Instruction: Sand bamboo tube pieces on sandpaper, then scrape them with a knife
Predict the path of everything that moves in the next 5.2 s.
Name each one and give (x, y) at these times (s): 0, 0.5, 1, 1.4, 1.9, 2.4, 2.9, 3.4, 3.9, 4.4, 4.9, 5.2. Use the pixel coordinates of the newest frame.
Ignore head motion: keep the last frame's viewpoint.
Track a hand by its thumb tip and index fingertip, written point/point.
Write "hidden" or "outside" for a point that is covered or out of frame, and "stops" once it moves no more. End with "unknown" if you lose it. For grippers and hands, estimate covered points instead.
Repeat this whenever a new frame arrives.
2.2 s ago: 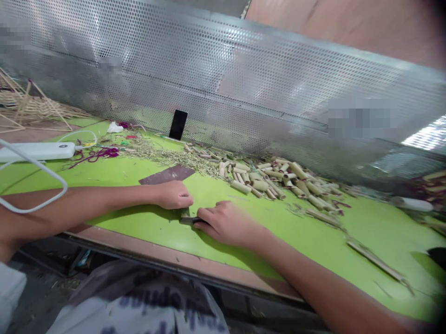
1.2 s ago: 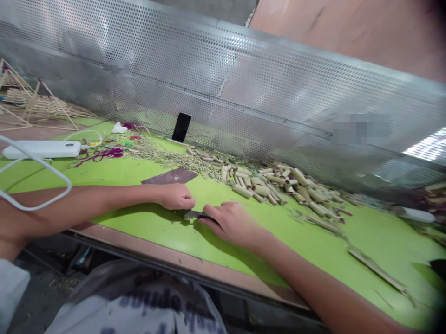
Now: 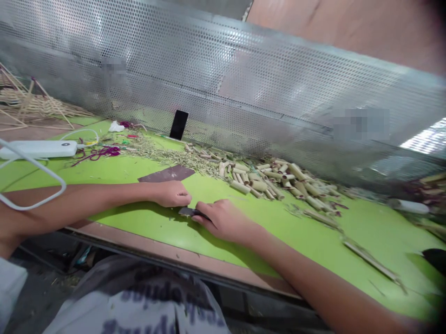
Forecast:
black-handled knife: (195, 212) (194, 219) (194, 212) (194, 212) (196, 212) (200, 220) (197, 211) (196, 211) (195, 214) (198, 215) (201, 218) (202, 225)
right hand: (193, 216)/(201, 217) (196, 223)/(204, 223) (194, 213)/(200, 214) (194, 214)/(201, 215) (195, 215)/(200, 218) (199, 222)/(205, 226) (197, 213)/(203, 215) (195, 214)/(201, 217) (194, 217)/(200, 220) (196, 218)/(203, 221) (197, 219)/(205, 223) (200, 225)/(208, 230)

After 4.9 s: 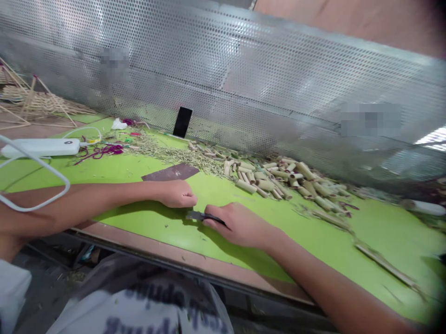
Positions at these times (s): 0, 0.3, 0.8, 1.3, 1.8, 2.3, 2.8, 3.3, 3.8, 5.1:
black-handled knife: (205, 217) (206, 224) (204, 212) (197, 210) (203, 212) (200, 212) (205, 220) (200, 211) stops
left hand: (193, 201)/(180, 197) (191, 202)/(179, 198) (204, 201)/(185, 201) (202, 199)/(185, 198) (196, 200)/(181, 195) (195, 200)/(181, 196) (197, 201)/(181, 197) (201, 201)/(181, 200) (195, 200)/(181, 196) (192, 200)/(176, 203)
right hand: (200, 218)/(209, 222) (204, 224)/(212, 229) (203, 214)/(208, 216) (198, 213)/(203, 211) (201, 216)/(208, 220) (200, 215)/(207, 219) (205, 222)/(211, 226) (199, 213)/(203, 214) (202, 216)/(209, 219) (200, 217)/(206, 218)

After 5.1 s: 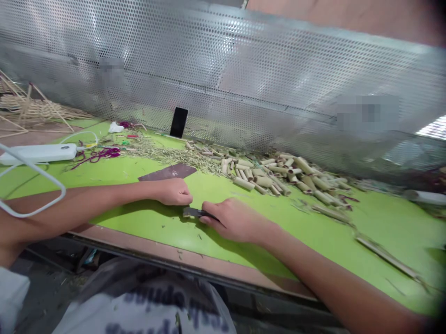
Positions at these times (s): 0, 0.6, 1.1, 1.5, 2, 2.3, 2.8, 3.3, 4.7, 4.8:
black-handled knife: (201, 213) (202, 223) (196, 211) (194, 209) (199, 211) (203, 213) (206, 221) (201, 210) (201, 212) (201, 214)
left hand: (191, 200)/(175, 204) (191, 201)/(177, 203) (195, 200)/(179, 199) stops
right hand: (199, 217)/(206, 218) (202, 225)/(209, 226) (195, 213)/(202, 215) (195, 210)/(202, 213) (198, 213)/(204, 216) (201, 216)/(208, 219) (205, 222)/(213, 227) (200, 212)/(207, 215) (198, 218)/(207, 220) (198, 217)/(207, 219)

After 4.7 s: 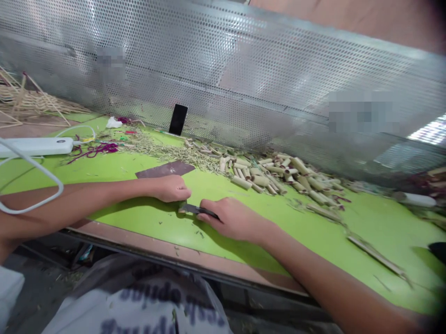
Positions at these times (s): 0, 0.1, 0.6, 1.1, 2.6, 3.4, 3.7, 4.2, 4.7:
black-handled knife: (199, 211) (199, 212) (202, 213) (199, 213) (206, 220) (204, 214) (198, 213) (208, 215) (202, 215)
right hand: (196, 216)/(205, 218) (196, 215)/(205, 217) (199, 216)/(207, 218) (200, 218)/(207, 220) (205, 221)/(213, 225) (203, 217)/(211, 220) (198, 215)/(205, 217) (205, 217)/(212, 222) (199, 218)/(208, 221)

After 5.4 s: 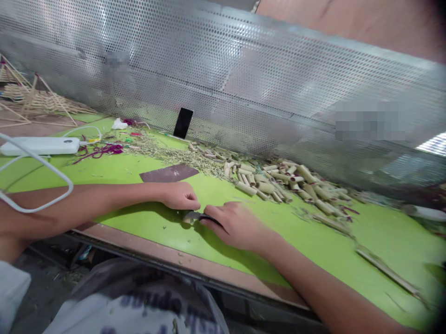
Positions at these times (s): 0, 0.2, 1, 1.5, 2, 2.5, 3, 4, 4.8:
right hand: (201, 218)/(209, 222) (199, 219)/(207, 222) (201, 222)/(209, 225) (200, 223)/(208, 226) (199, 222)/(207, 225) (204, 218)/(212, 221) (196, 218)/(203, 217) (198, 221)/(206, 224) (199, 228)/(208, 228)

